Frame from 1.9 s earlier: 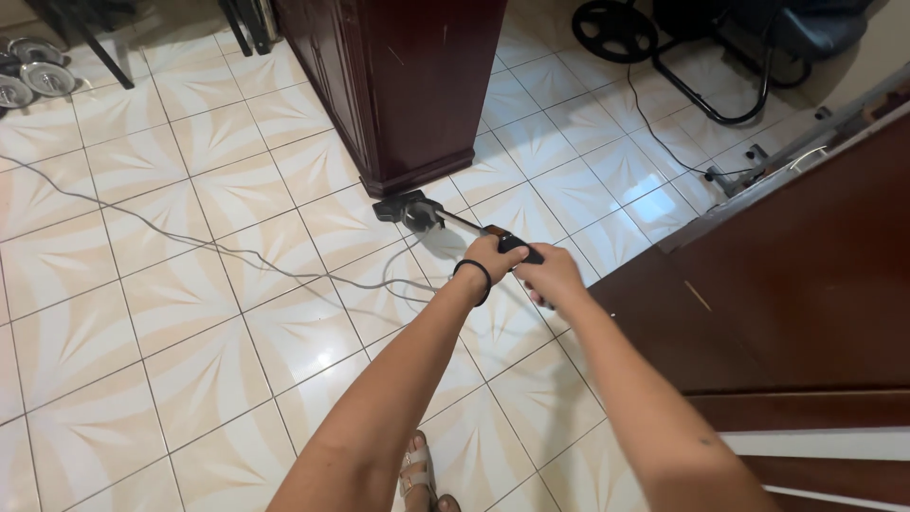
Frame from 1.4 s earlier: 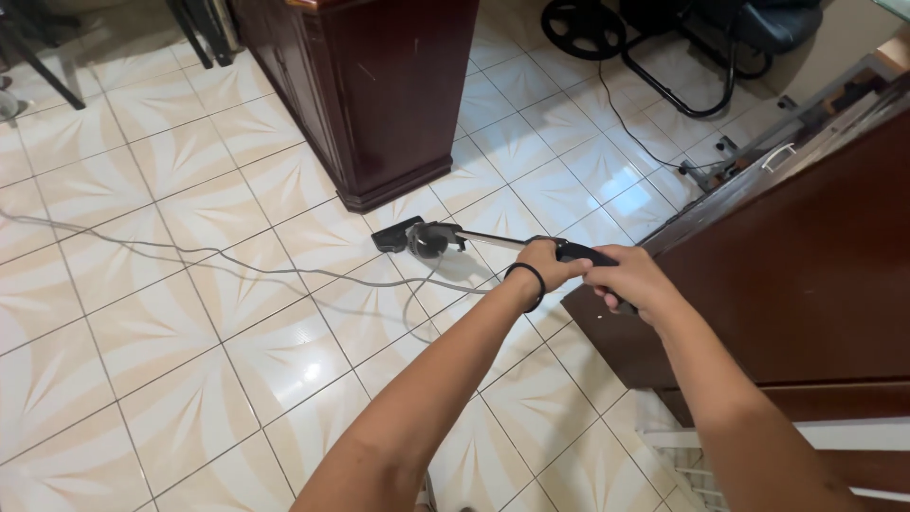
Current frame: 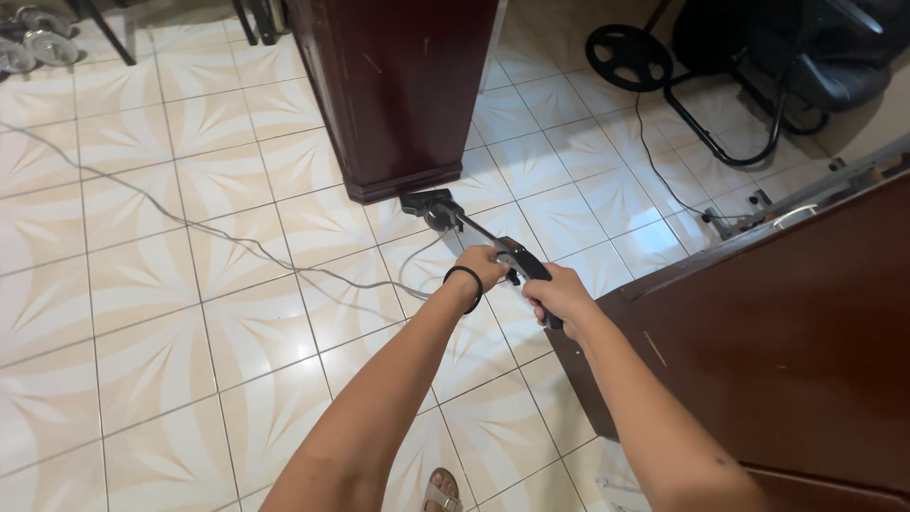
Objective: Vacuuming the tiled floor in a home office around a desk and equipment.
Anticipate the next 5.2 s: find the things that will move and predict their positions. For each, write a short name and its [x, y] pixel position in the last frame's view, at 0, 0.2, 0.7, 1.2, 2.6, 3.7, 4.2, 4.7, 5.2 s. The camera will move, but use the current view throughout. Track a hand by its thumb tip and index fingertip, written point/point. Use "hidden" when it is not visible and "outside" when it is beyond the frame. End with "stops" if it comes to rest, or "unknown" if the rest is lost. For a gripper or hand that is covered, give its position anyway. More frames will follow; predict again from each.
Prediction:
corded stick vacuum cleaner: [469, 225] [452, 232] [354, 246] [252, 272] [64, 242] outside outside outside outside
gray power cord: [397, 282] [371, 283] [313, 321] [199, 335] [48, 255] outside outside outside outside
left hand: [506, 267]/[500, 265] [466, 269]/[474, 266] [379, 290]/[384, 281] [275, 295]/[287, 281] [143, 272]/[137, 257] outside outside outside outside
right hand: [526, 291]/[529, 288] [508, 306]/[509, 300] [408, 315]/[412, 308] [320, 363]/[327, 353] [141, 304]/[148, 294] outside outside outside outside

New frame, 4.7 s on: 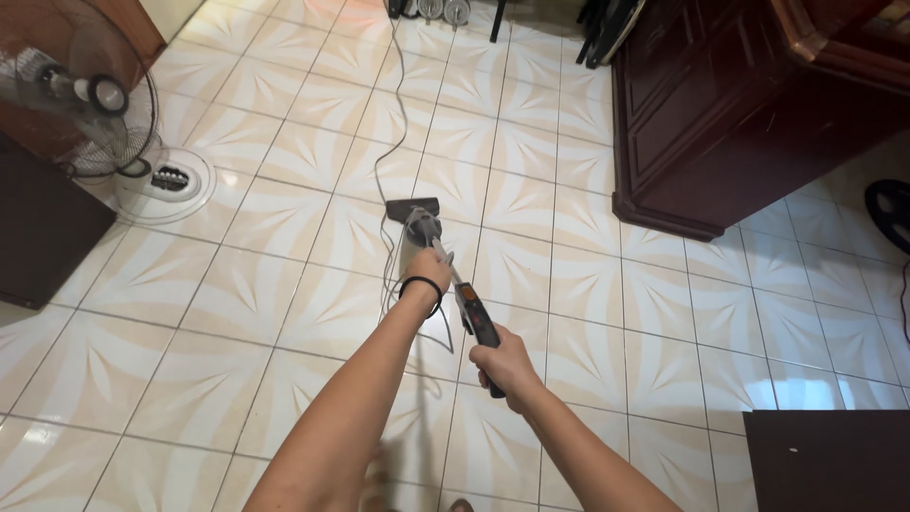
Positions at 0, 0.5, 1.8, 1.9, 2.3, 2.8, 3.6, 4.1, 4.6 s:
corded stick vacuum cleaner: [439, 250] [385, 190] [295, 154] [299, 155] [264, 193] [224, 137] [162, 133] [138, 129] [127, 193]
gray power cord: [385, 235] [340, 192] [257, 169] [259, 170] [230, 161] [180, 137] [132, 124] [103, 142] [98, 179]
left hand: [444, 263]/[442, 261] [360, 236]/[365, 239] [272, 218]/[280, 216] [265, 218]/[274, 213] [264, 200]/[274, 195] [199, 173]/[211, 170] [170, 160]/[184, 159] [118, 172]/[132, 169] [157, 205]/[167, 204]
right hand: [475, 355]/[473, 336] [403, 261]/[410, 253] [308, 219]/[318, 216] [310, 226]/[319, 223] [283, 284]/[291, 272] [246, 204]/[255, 199] [180, 212]/[193, 206] [156, 209]/[170, 203] [139, 286]/[168, 266]

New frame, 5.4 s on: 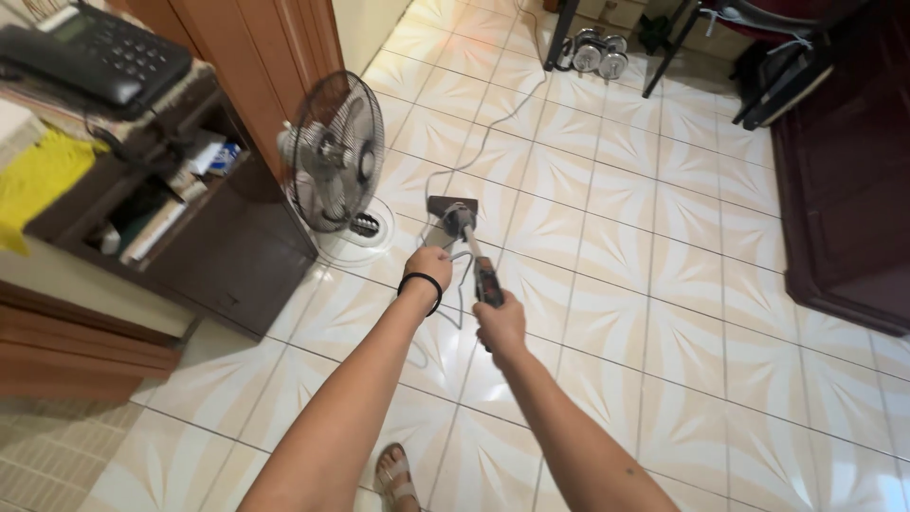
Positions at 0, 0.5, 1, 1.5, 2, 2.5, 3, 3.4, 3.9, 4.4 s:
corded stick vacuum cleaner: [469, 238] [439, 176] [432, 157] [432, 126] [421, 86] [429, 65] [419, 52] [407, 46] [402, 45] [414, 45]
gray power cord: [428, 216] [412, 186] [415, 180] [412, 134] [412, 105] [421, 94] [399, 65] stops
left hand: [444, 262]/[448, 258] [391, 211]/[398, 209] [409, 197]/[414, 198] [420, 139]/[427, 142] [400, 110]/[409, 108] [400, 100]/[403, 93] [362, 67]/[366, 71] [314, 74]/[315, 91] [320, 101]/[322, 119] [332, 88]/[334, 110]
right hand: [477, 307]/[486, 294] [444, 227]/[453, 223] [424, 202]/[434, 203] [425, 144]/[435, 151] [405, 99]/[410, 111] [408, 94]/[411, 100] [378, 85]/[381, 91] [368, 79]/[370, 84] [364, 85]/[366, 90] [383, 93]/[388, 99]

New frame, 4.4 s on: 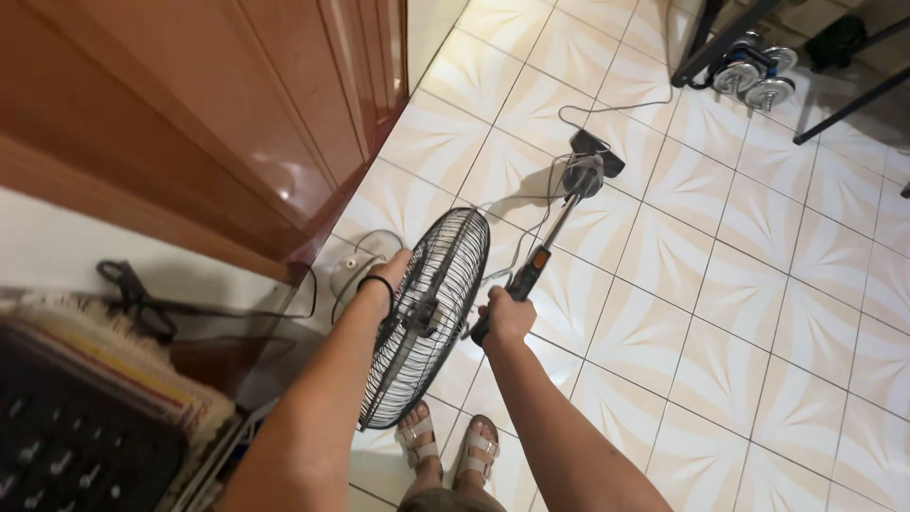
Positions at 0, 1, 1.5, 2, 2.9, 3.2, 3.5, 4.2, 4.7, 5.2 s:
corded stick vacuum cleaner: [563, 213] [581, 150] [576, 91] [572, 87] [579, 94] [586, 121] [596, 186] [591, 324] [586, 451] outside
gray power cord: [533, 199] [533, 199] [533, 199] [533, 199] [550, 72] [554, 99] [548, 181] [544, 292] [534, 402] outside
white pedestal fan with black wire grille: [415, 310] [443, 209] [454, 141] [447, 126] stops
left hand: [409, 249]/[407, 274] [450, 143]/[439, 168] [467, 69]/[447, 93] [457, 50]/[444, 79] [533, 120]/[519, 143] [538, 150]/[535, 181] [537, 239]/[520, 253] [529, 324]/[522, 320] [501, 419]/[499, 410] outside
right hand: [494, 290]/[500, 295] [500, 212]/[504, 219] [497, 138]/[501, 147] [488, 132]/[493, 142] [529, 128]/[523, 138] [538, 153]/[529, 167] [553, 233]/[552, 244] [564, 404]/[571, 406] outside outside

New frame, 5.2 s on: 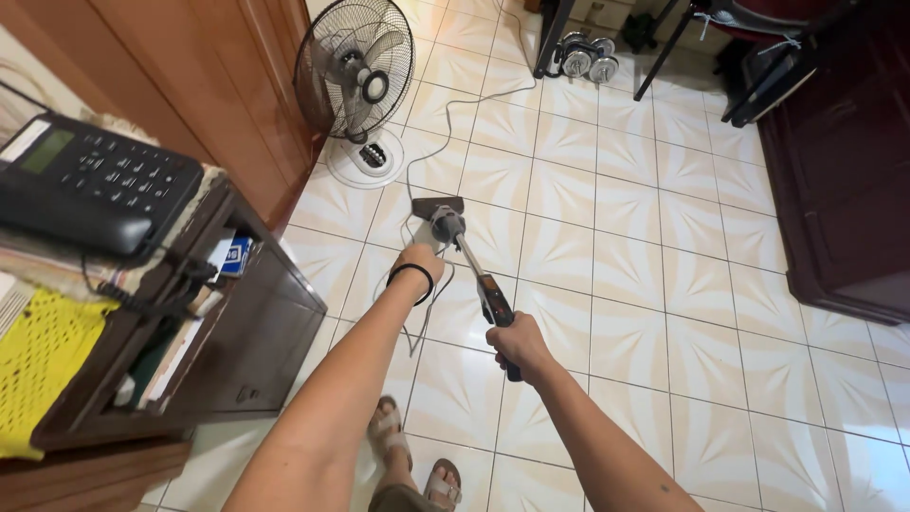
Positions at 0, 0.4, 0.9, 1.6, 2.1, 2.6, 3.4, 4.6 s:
corded stick vacuum cleaner: [464, 249] [442, 249] [433, 267] [401, 254] [402, 246] [381, 206] [421, 162] [405, 182]
gray power cord: [407, 223] [374, 240] [371, 254] [355, 262] [376, 278] [356, 250] [370, 223] [359, 250]
left hand: [438, 262]/[430, 262] [422, 276]/[420, 277] [409, 290]/[412, 291] [400, 270]/[397, 271] [437, 249]/[431, 252] [413, 222]/[407, 225] [418, 185]/[414, 190] [403, 201]/[400, 204]
right hand: [491, 337]/[499, 330] [473, 330]/[483, 323] [472, 362]/[480, 356] [459, 337]/[462, 326] [509, 319]/[508, 310] [478, 262]/[479, 257] [507, 175]/[506, 172] [498, 188]/[495, 184]

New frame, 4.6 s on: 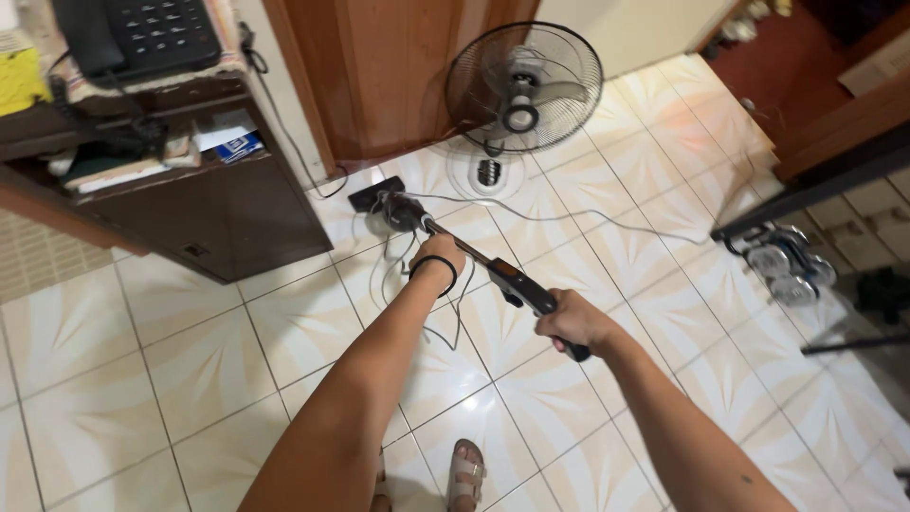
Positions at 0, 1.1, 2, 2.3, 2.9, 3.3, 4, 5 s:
corded stick vacuum cleaner: [455, 242] [388, 234] [389, 283] [438, 337] [416, 369] [429, 412] [497, 494] [384, 376]
gray power cord: [390, 256] [335, 266] [339, 297] [362, 342] [370, 370] [360, 404] [447, 383] [335, 366]
left hand: [453, 252]/[452, 251] [391, 252]/[390, 251] [391, 280]/[390, 275] [427, 319]/[421, 311] [428, 375]/[421, 366] [432, 400]/[426, 388] [481, 437]/[469, 425] [403, 394]/[396, 386]
right hand: [537, 327]/[540, 318] [457, 309]/[463, 300] [472, 370]/[476, 359] [516, 426]/[521, 413] [493, 464]/[503, 459] outside/[518, 506] outside [439, 492]/[447, 488]

